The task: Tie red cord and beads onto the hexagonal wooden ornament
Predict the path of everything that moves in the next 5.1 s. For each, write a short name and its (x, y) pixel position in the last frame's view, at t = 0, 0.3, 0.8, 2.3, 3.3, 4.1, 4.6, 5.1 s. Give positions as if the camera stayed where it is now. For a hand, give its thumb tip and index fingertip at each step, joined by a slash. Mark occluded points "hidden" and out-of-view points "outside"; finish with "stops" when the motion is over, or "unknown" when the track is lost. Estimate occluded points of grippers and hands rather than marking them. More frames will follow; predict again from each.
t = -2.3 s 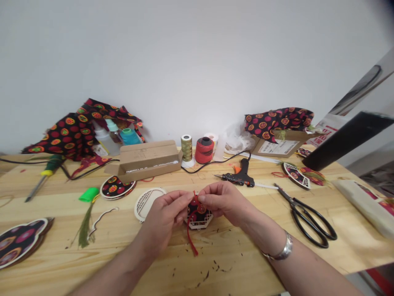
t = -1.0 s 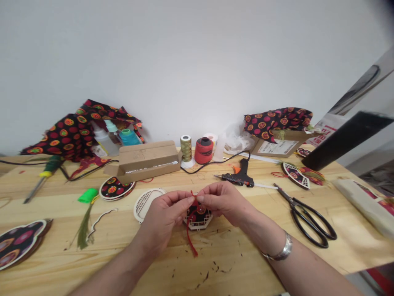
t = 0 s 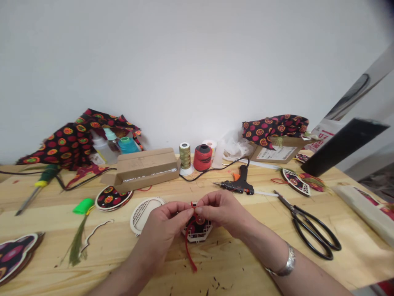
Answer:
red cord: (186, 240) (186, 239) (187, 240) (187, 242) (204, 240) stops
left hand: (195, 208)/(197, 211) (195, 207)/(196, 210) (195, 208)/(197, 212) (194, 209)/(195, 213) (184, 199)/(183, 202) (192, 209)/(193, 214) stops
right hand: (195, 209)/(198, 212) (196, 208)/(199, 212) (197, 209)/(199, 212) (197, 209)/(200, 213) outside (200, 220)/(193, 186) (200, 216)/(192, 213) (206, 212)/(199, 211)

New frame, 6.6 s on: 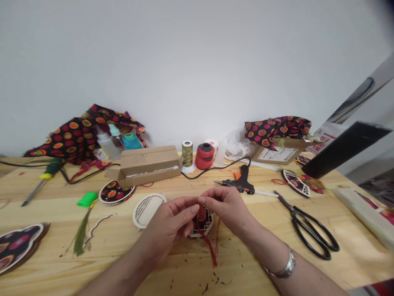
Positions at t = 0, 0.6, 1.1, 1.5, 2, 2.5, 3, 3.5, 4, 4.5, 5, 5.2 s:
left hand: (200, 206)/(206, 198) (200, 207)/(204, 216) (198, 206)/(204, 210) (198, 206)/(202, 216) (198, 205)/(201, 211) (198, 205)/(202, 212) (197, 206)/(200, 214) (197, 205)/(200, 213) (195, 201)/(198, 208) stops

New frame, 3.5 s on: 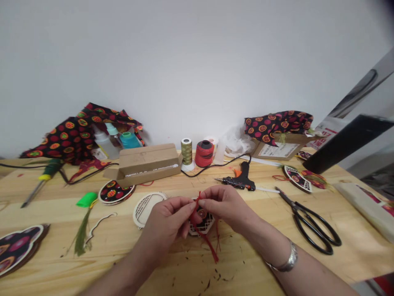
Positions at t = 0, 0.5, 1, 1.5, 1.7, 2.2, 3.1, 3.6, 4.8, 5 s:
red cord: (203, 235) (203, 235) (203, 235) (201, 234) (200, 234) (199, 234) (208, 205) (210, 204) (212, 225) (218, 212)
left hand: (197, 203)/(201, 211) (195, 199)/(198, 206) (197, 202)/(201, 208) (196, 201)/(200, 205) (199, 203)/(201, 206) (199, 205)/(202, 208) (210, 220)/(207, 239) (209, 224)/(206, 242) outside (195, 284)/(192, 289)
right hand: (198, 203)/(198, 203) (199, 202)/(199, 203) (199, 200)/(199, 202) (198, 200)/(199, 202) (198, 201)/(199, 202) (197, 197)/(199, 203) (214, 177)/(217, 186) (216, 173)/(219, 186) stops

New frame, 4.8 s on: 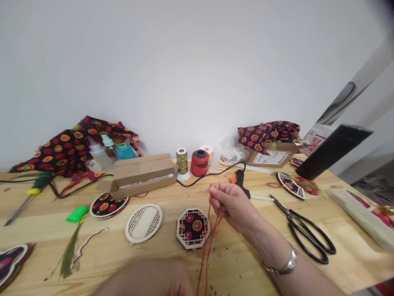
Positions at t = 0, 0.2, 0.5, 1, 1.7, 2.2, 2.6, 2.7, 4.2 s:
red cord: (206, 238) (212, 224) (208, 235) (201, 234) (191, 221) (189, 215) (188, 214) (189, 215) (192, 221)
left hand: outside outside (183, 208)/(187, 195) (190, 215)/(198, 204) (192, 216)/(196, 223) (189, 211)/(194, 215) (190, 210)/(194, 212) (191, 212)/(195, 213) (195, 221)/(200, 221)
right hand: (211, 186)/(216, 198) (210, 187)/(216, 198) (196, 203)/(201, 211) (192, 208)/(194, 214) (191, 211)/(194, 214) (197, 204)/(192, 212) (193, 214)/(191, 213) (193, 212)/(190, 215) (193, 213)/(196, 221)

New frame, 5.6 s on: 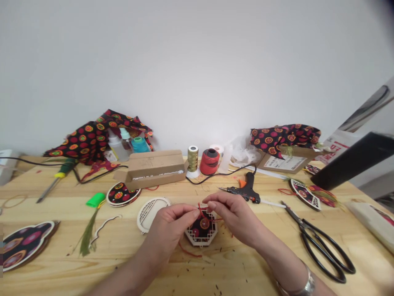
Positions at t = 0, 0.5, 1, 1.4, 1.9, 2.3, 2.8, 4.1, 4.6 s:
red cord: (200, 212) (198, 210) (183, 237) (184, 246) (185, 247) (187, 249) (187, 248) (185, 247) (189, 255)
left hand: (201, 210)/(207, 211) (198, 207)/(203, 209) (197, 206)/(199, 211) (199, 206)/(202, 208) (203, 212)/(211, 211) (205, 213)/(211, 211) (205, 215)/(212, 212) (200, 209)/(202, 212) (210, 224)/(211, 232)
right hand: (209, 202)/(203, 207) (206, 212)/(209, 221) (197, 239)/(194, 238) (207, 220)/(201, 221) (202, 210)/(201, 209) (202, 208)/(206, 213) (203, 206)/(206, 212) (208, 204)/(208, 210) (208, 204)/(209, 210)

